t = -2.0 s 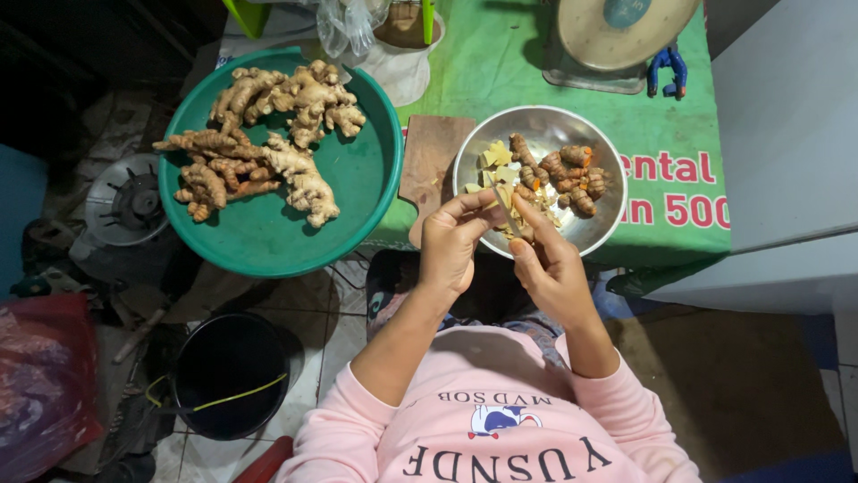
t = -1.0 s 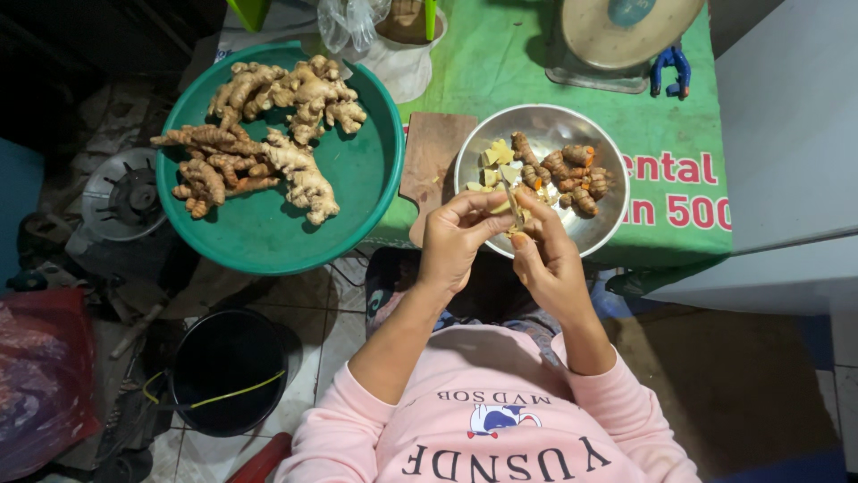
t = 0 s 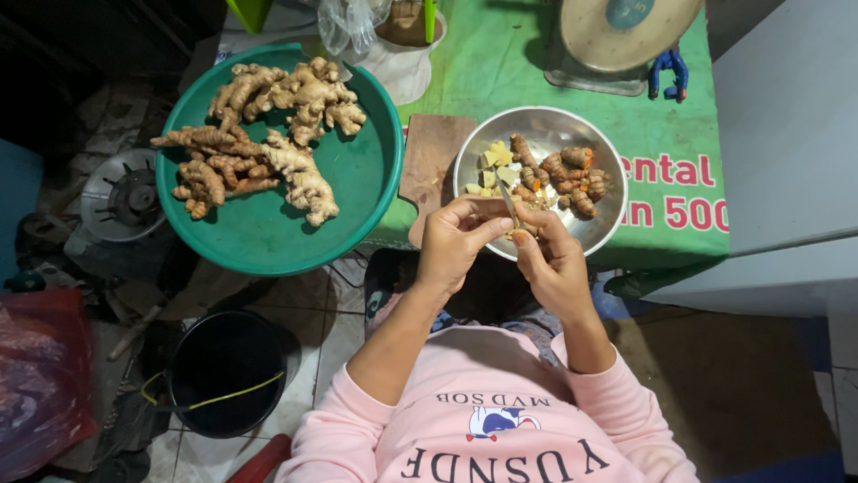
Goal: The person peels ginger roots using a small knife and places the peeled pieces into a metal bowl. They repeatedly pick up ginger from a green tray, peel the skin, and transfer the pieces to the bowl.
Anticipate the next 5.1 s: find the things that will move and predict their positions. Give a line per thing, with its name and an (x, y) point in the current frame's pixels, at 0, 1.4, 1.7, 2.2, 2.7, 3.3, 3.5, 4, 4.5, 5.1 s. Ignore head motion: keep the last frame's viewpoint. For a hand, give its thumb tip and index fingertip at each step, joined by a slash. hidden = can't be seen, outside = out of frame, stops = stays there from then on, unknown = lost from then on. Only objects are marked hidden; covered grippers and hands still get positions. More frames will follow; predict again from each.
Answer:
small knife: (511, 208) (549, 209) (538, 204) (510, 205) (507, 211) (507, 207) (510, 210) (513, 208) (514, 210) (530, 214)
small partly peeled ginger piece: (499, 221) (501, 208) (499, 202) (497, 209) (500, 195) (495, 204) (499, 199) stops
left hand: (506, 225)/(506, 206) (502, 217)/(505, 194) (502, 208)/(504, 186) (495, 207)/(496, 184) (492, 220)/(503, 186) (498, 210)/(500, 192) (498, 212)/(500, 194) (503, 214)/(507, 200) (501, 212)/(503, 199) (504, 211)/(505, 189)
right hand: (520, 236)/(518, 209) (549, 210)/(552, 179) (539, 225)/(541, 184) (520, 237)/(529, 191) (516, 241)/(521, 197) (511, 239)/(516, 201) (514, 242)/(516, 200) (517, 238)/(519, 202) (515, 239)/(517, 198) (534, 224)/(530, 194)

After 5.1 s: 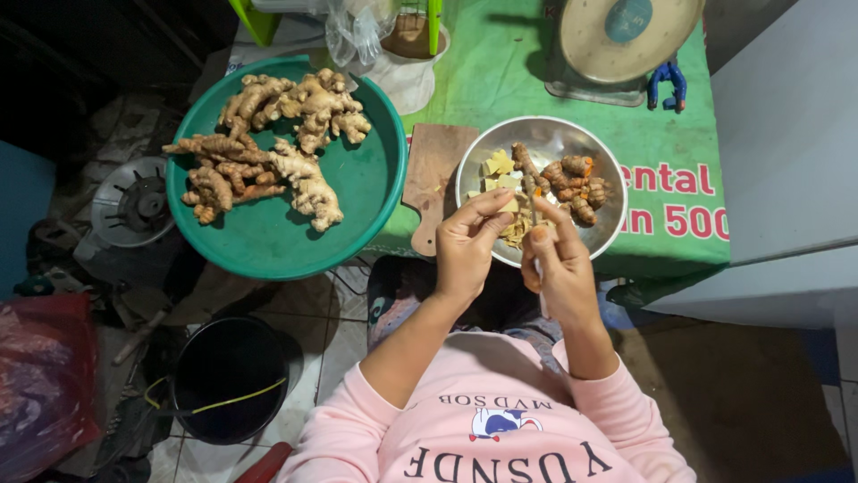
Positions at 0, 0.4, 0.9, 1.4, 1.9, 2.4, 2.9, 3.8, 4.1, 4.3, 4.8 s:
small knife: (534, 221) (579, 201) (564, 198) (554, 198) (507, 214) (506, 219) (527, 214) (493, 176) (480, 184) (466, 197) (480, 240)
small partly peeled ginger piece: (507, 207) (506, 212) (503, 209) (501, 204) (489, 203) (487, 202) (483, 205) (491, 183) hidden hidden hidden
left hand: (509, 218)/(510, 197) (493, 207)/(500, 197) (505, 215)/(503, 195) (507, 217)/(502, 192) (493, 212)/(492, 188) (492, 212)/(491, 189) (487, 208)/(485, 191) (488, 187)/(490, 187) (492, 193)/(493, 174) (447, 195)/(437, 175) (325, 207)/(280, 180)
right hand: (538, 231)/(533, 202) (558, 215)/(559, 197) (555, 224)/(581, 177) (548, 225)/(559, 194) (520, 241)/(527, 198) (516, 246)/(516, 205) (531, 225)/(527, 193) (518, 197)/(512, 164) (515, 198)/(508, 172) (492, 192)/(489, 159) (376, 214)/(356, 166)

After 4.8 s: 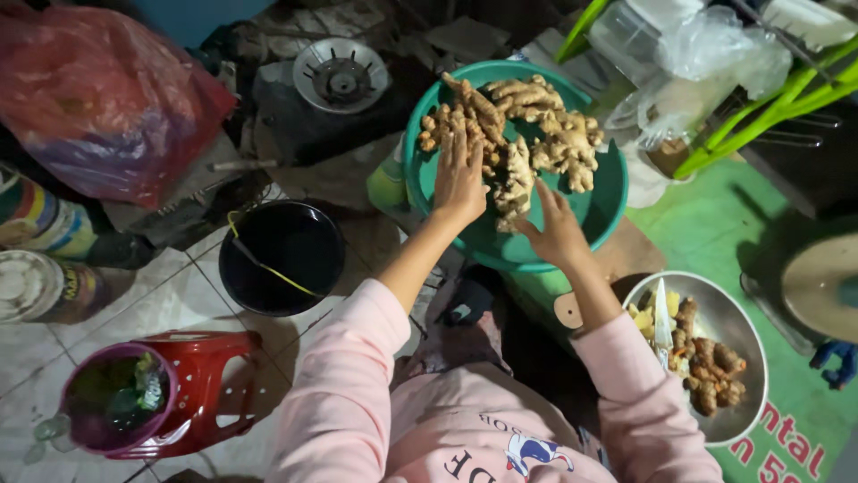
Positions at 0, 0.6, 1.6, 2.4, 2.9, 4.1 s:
long pale ginger root: (513, 185) (512, 210) (535, 254) (525, 222) stops
finger-shaped tan ginger root: (524, 98) (524, 98) (524, 98) (524, 98) (524, 98) (486, 95)
bunch of brown turmeric roots: (464, 123) (465, 145) (470, 207) (478, 195) (469, 187) (476, 164)
left hand: (485, 187)/(477, 139) (471, 160)/(474, 127) (475, 223)/(475, 174) (483, 152)/(480, 132) (474, 187)/(471, 165) (488, 171)/(477, 167)
right hand: (519, 225)/(541, 179) (488, 212)/(518, 157) (512, 240)/(508, 194) (490, 180)/(485, 151) (499, 188)/(488, 155) (502, 122)/(487, 90)

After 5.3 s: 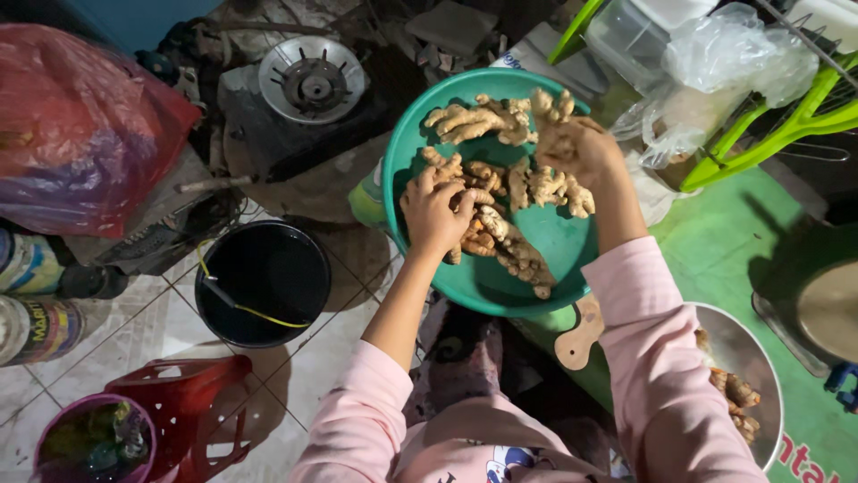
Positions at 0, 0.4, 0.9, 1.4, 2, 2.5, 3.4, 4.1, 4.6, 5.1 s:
long pale ginger root: (516, 250) (516, 250) (516, 250) (516, 250) (516, 250) (493, 234) (555, 173) (528, 163) stops
large knobby ginger cluster: (556, 141) (542, 141) (546, 139) (553, 148) (554, 155) (528, 130) stops
bunch of brown turmeric roots: (459, 204) (459, 204) (458, 203) (457, 202) (453, 197) (446, 187) (441, 183) (412, 152) stops
left hand: (472, 195)/(460, 189) (471, 195)/(460, 189) (469, 193)/(459, 188) (476, 198)/(459, 187) (460, 176)/(450, 162) (479, 250)/(455, 189) (496, 256)/(487, 208) (473, 250)/(477, 220) (469, 246)/(471, 231) (472, 254)/(471, 232)
right hand: (560, 129)/(555, 124) (558, 127)/(551, 126) (515, 168)/(541, 126) (514, 198)/(526, 181) (550, 168)/(593, 138) (494, 265)/(490, 209) (558, 188)/(579, 162) (473, 249)/(479, 232) (468, 251)/(478, 245) (469, 267)/(485, 249)

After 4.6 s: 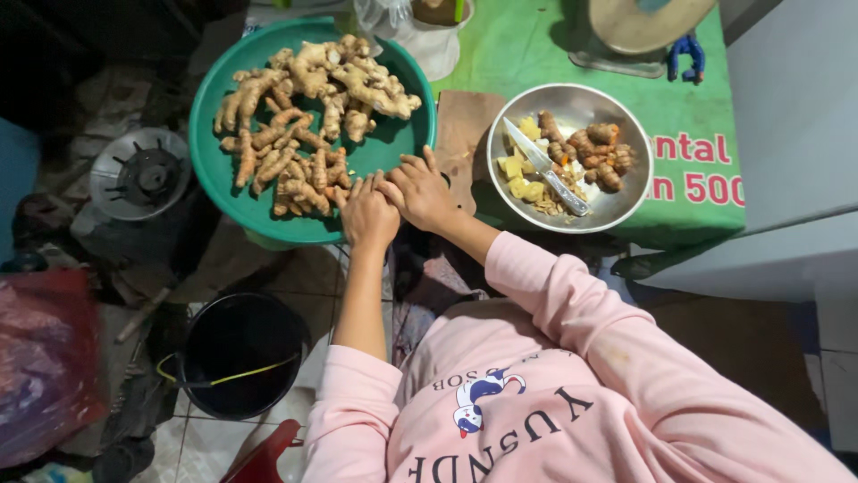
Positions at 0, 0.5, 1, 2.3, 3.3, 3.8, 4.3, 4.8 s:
small knife: (544, 166) (544, 166) (563, 143) (633, 135) (631, 145) (652, 117) (633, 110) (670, 103)
small partly peeled ginger piece: hidden hidden hidden (519, 196) (521, 181) (519, 176) (519, 179) (529, 181)
left hand: (386, 186)/(381, 174) (394, 190)/(381, 175) (397, 176)/(391, 173) (512, 188)/(516, 168) (524, 192)/(523, 163) (526, 186)/(521, 161) (530, 187)/(525, 167) (539, 189)/(535, 171)
right hand: (385, 189)/(390, 179) (394, 199)/(395, 176) (545, 190)/(551, 169) (582, 169)/(585, 164) (555, 210)/(559, 168) (557, 208)/(565, 164) (551, 211)/(554, 169) (562, 205)/(570, 166)

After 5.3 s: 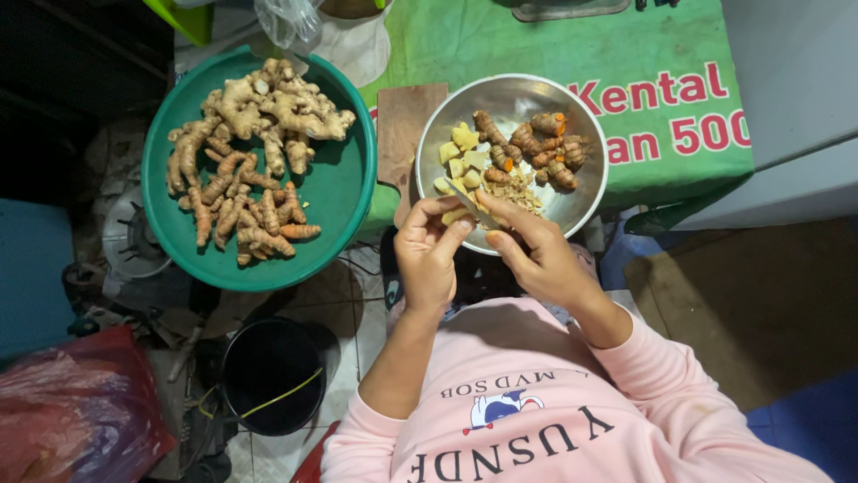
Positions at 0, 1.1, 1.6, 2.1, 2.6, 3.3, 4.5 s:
small knife: (479, 212) (487, 197) (498, 155) (491, 200) (457, 211) (464, 217) (497, 197)
small partly peeled ginger piece: (457, 215) (463, 208) (449, 197) (452, 185) (449, 186) (452, 194) (461, 196)
left hand: (467, 221)/(458, 203) (463, 220)/(455, 189) (446, 204)/(446, 173) (454, 204)/(442, 162) (456, 209)/(438, 163) (458, 222)/(441, 175) (456, 217)/(449, 181)
right hand: (495, 237)/(486, 197) (510, 218)/(494, 210) (513, 173)/(499, 162) (495, 222)/(482, 179) (482, 247)/(466, 206) (482, 245)/(470, 205) (506, 196)/(498, 198)

